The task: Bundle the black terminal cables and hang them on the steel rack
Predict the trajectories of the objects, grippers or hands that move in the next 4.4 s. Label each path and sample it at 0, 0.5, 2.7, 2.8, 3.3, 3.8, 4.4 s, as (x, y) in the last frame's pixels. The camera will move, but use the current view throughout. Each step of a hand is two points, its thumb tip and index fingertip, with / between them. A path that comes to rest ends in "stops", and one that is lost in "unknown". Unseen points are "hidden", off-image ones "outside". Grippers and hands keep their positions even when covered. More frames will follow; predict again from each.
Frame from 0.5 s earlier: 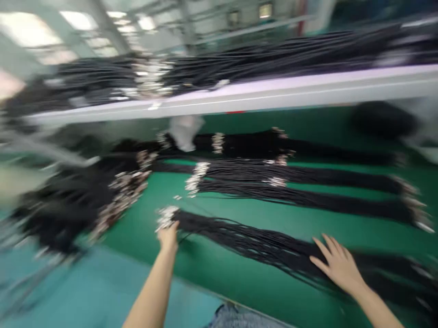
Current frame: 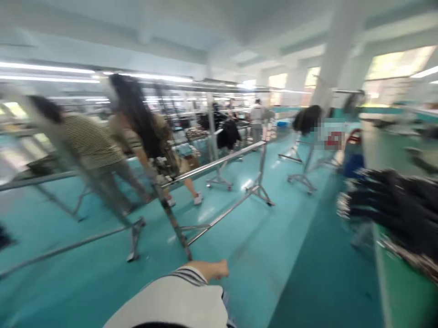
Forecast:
thin bundle of black terminal cables: hidden (165, 114) (225, 190) (225, 200) (209, 216) (216, 229) (230, 213)
left hand: (240, 277)/(233, 272) (153, 168)/(155, 169) (231, 175)/(241, 176) (236, 189)/(242, 187) (217, 202)/(218, 209) (229, 216)/(228, 222) (242, 208)/(241, 213)

